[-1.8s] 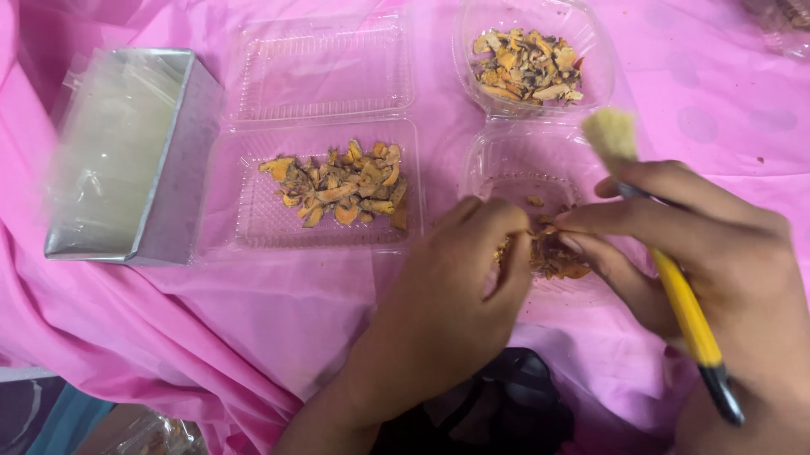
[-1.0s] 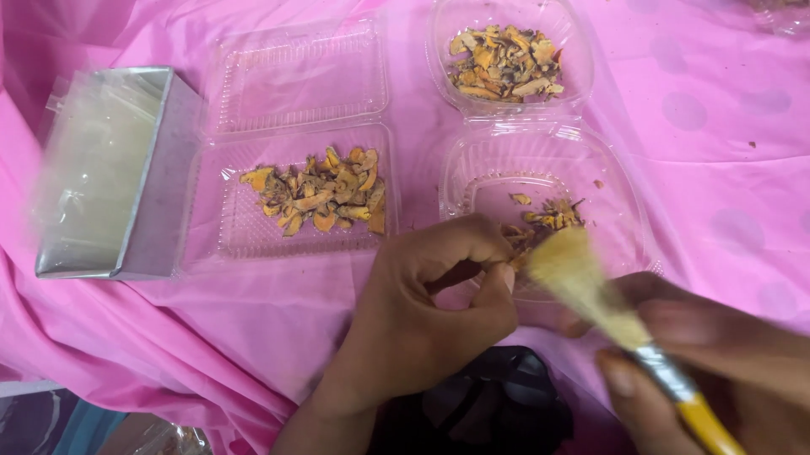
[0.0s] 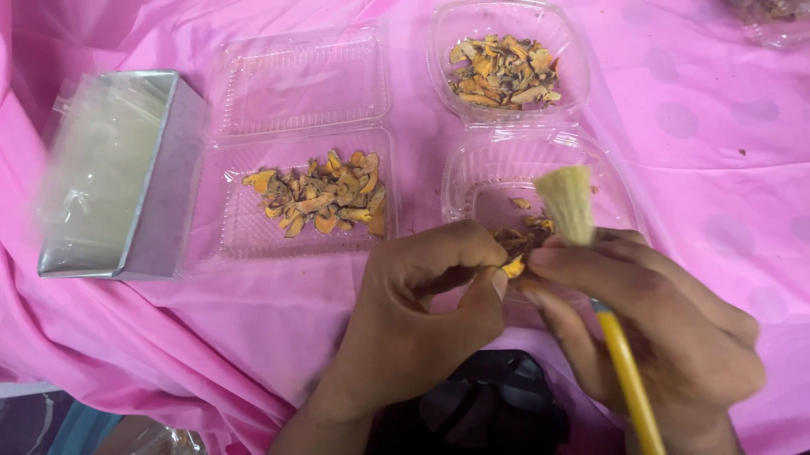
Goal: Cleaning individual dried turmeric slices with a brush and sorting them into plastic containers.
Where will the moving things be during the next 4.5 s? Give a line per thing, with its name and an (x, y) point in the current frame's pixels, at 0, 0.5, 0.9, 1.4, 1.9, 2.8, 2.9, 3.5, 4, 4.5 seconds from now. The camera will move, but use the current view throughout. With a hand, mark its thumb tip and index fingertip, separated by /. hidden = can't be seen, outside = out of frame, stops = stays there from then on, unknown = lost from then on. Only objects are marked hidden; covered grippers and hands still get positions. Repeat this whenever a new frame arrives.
yellow-handled paintbrush: (606, 318) (653, 312) (632, 319) (654, 358) (731, 245) (615, 250) (637, 252) (628, 293) (631, 355) (614, 326)
dried turmeric slice: (514, 267) (543, 271) (530, 263) (502, 264) hidden hidden hidden hidden hidden hidden
dried turmeric slice: hidden hidden hidden hidden hidden hidden (516, 237) (519, 238) (503, 234) (488, 229)
left hand: (493, 278)/(497, 300) (520, 269)/(532, 273) (510, 283)/(516, 287) (520, 290)/(510, 274) (329, 201)/(334, 208) (472, 244)/(472, 255) (492, 247)/(499, 249) (505, 259)/(505, 256) (485, 267)/(471, 267) (484, 266)/(466, 262)
right hand: (545, 276)/(560, 257) (567, 271)/(564, 256) (560, 259)/(560, 237) (576, 327)/(592, 282) (669, 218)/(633, 206) (526, 243)/(519, 237) (528, 237)/(523, 227) (555, 245)/(546, 220) (578, 329)/(582, 302) (566, 285)/(558, 271)

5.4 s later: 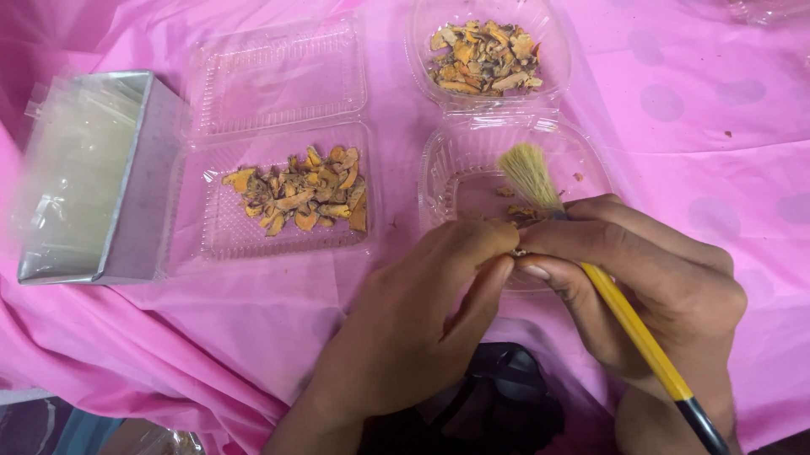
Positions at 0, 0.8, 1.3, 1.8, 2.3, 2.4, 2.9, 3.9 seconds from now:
yellow-handled paintbrush: (614, 300) (611, 321) (583, 254) (586, 245) (610, 260) (610, 266) (620, 330) (572, 341)
dried turmeric slice: (518, 252) (459, 216) hidden hidden hidden hidden hidden hidden
dried turmeric slice: hidden hidden hidden (490, 233) (496, 231) (497, 233) (477, 213) (455, 211)
left hand: (504, 270)/(519, 248) (442, 231)/(452, 225) (363, 188)/(351, 160) (464, 231)/(460, 243) (484, 246)/(499, 243) (483, 242)/(500, 247) (463, 228)/(470, 234) (448, 225)/(454, 232)
right hand: (525, 266)/(522, 242) (546, 277)/(552, 247) (507, 247)/(509, 252) (501, 243)/(495, 235) (499, 240)/(501, 222) (506, 237)/(508, 219) (566, 348)/(548, 275) (526, 291)/(501, 274)

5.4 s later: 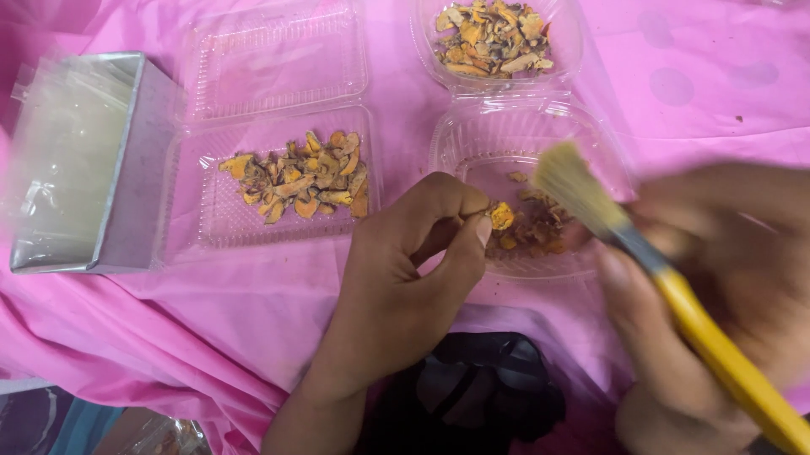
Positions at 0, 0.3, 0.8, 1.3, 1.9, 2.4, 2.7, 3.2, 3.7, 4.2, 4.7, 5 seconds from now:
yellow-handled paintbrush: (677, 293) (674, 284) (641, 294) (651, 322) (657, 323) (700, 243) (671, 224) (602, 222) (611, 232) (612, 233) (628, 255) (626, 254)
dried turmeric slice: (500, 215) (493, 211) (492, 200) (499, 199) (485, 201) (473, 202) hidden hidden hidden hidden hidden hidden
left hand: (485, 226)/(484, 240) (475, 222)/(473, 235) (478, 215)/(491, 221) (477, 214)/(494, 210) (481, 221)/(501, 211) (449, 214)/(464, 205) (307, 166)/(300, 175) (443, 228)/(437, 239) (471, 235)/(469, 243) (498, 241)/(513, 238) (492, 257)/(497, 261) (498, 249)/(502, 259)
right hand: (564, 235)/(559, 191) (601, 259)/(628, 256) (607, 277)/(610, 238) (586, 275)/(588, 234) (580, 274)/(599, 234) (649, 212)/(657, 172) (625, 174)/(576, 185) (538, 251)/(512, 235) (520, 240)/(513, 197) (513, 230)/(528, 199) (518, 242)/(529, 201) (516, 240)/(530, 197)

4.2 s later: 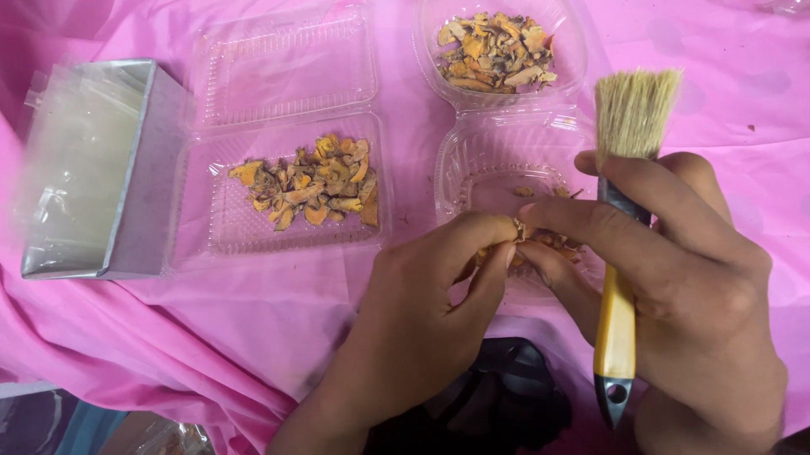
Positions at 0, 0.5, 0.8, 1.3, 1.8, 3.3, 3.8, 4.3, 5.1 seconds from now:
yellow-handled paintbrush: (621, 246) (638, 268) (636, 268) (702, 340) (696, 337) (675, 324) (711, 334) (634, 329) (671, 307)
dried turmeric slice: (519, 229) (520, 234) (528, 237) (513, 227) (515, 218) (508, 203) (513, 207) (511, 210) (507, 216)
left hand: (508, 253)/(523, 250) (502, 268)/(508, 273) (508, 261)/(513, 271) (493, 261)/(491, 278) (484, 254)/(499, 267) (491, 227)/(502, 220) (487, 230)/(504, 229) (497, 231)/(513, 228) (495, 234)/(500, 231)
right hand: (523, 242)/(538, 211) (527, 253)/(539, 214) (526, 252)/(541, 210) (659, 292)/(661, 267) (608, 314)/(595, 247) (609, 328)/(584, 299) (643, 303)/(617, 302) (608, 305)/(598, 282) (600, 281)/(582, 253)

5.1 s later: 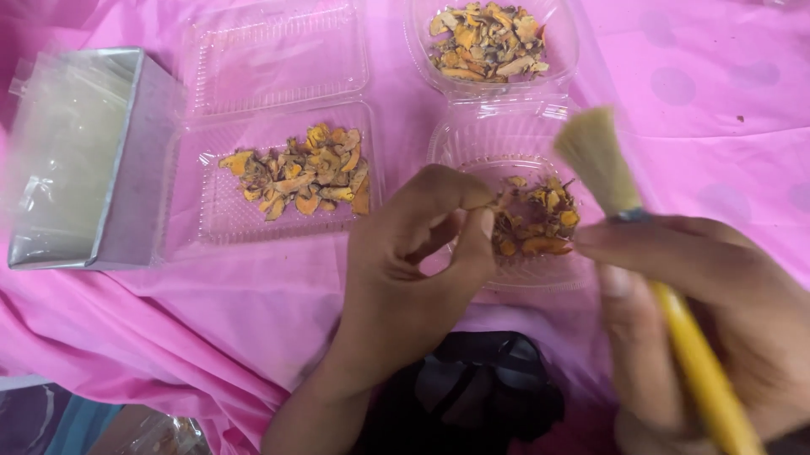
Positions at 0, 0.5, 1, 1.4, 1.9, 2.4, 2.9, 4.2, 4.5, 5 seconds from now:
yellow-handled paintbrush: (661, 288) (626, 255) (629, 264) (618, 370) (688, 314) (597, 325) (607, 330) (667, 219) (672, 233) (565, 220)
dried turmeric slice: (500, 201) (540, 235) (532, 239) (500, 230) (480, 218) (478, 211) (476, 204) hidden hidden hidden
left hand: (489, 220)/(493, 216) (514, 254)/(525, 268) (514, 256)/(523, 262) (483, 233)/(476, 259) (469, 221)/(458, 248) (465, 213)/(459, 239) (466, 209)/(456, 238) (328, 155)/(300, 146) (450, 221)/(456, 174) (444, 236)/(455, 187)
right hand: (592, 265)/(574, 237) (554, 226)/(559, 213) (554, 231)/(551, 217) (585, 330)/(575, 298) (672, 335)/(658, 266) (573, 298)/(576, 287) (552, 289)/(549, 263) (622, 191)/(593, 183) (607, 258)/(566, 214) (520, 255)/(498, 246)

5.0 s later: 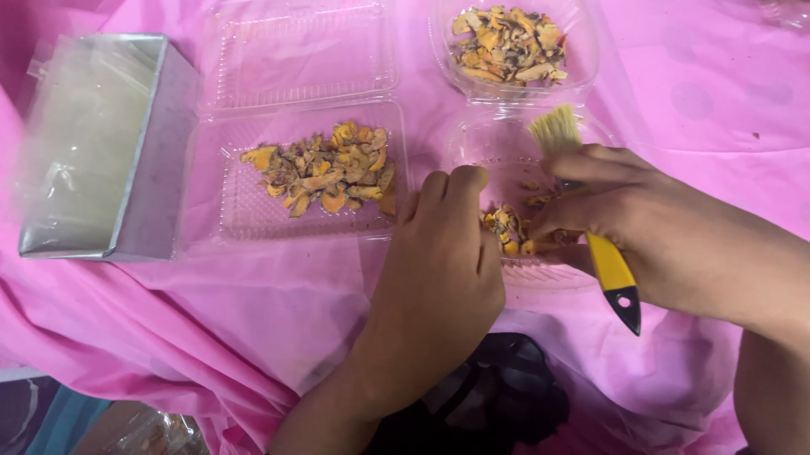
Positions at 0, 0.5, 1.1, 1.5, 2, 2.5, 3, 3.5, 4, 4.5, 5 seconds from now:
yellow-handled paintbrush: (592, 225) (672, 216) (666, 225) (661, 322) (690, 315) (649, 268) (695, 264) (691, 271) (708, 287) (669, 296) hidden
curved orange turmeric slice: hidden (559, 232) (547, 232) (536, 239) (534, 222) (549, 224) (589, 213) (585, 229) (594, 239) (557, 265) (542, 240)
left hand: (475, 236)/(489, 189) (505, 234)/(514, 231) (533, 234)/(540, 246) (517, 227)/(531, 235) (508, 226)/(515, 231) (528, 224)/(541, 234) (545, 338)/(541, 338) (556, 303)/(558, 306) (525, 272)/(537, 259) (548, 270)/(553, 282) (522, 251)/(517, 275)
right hand: (546, 257)/(524, 248) (570, 229)/(563, 215) (555, 223)/(563, 200) (674, 301)/(663, 236) (604, 296)/(609, 257) (558, 231)/(567, 221) (602, 216)/(611, 217) (600, 233)/(604, 232) (597, 241)/(606, 232) (581, 264)/(580, 249) unknown

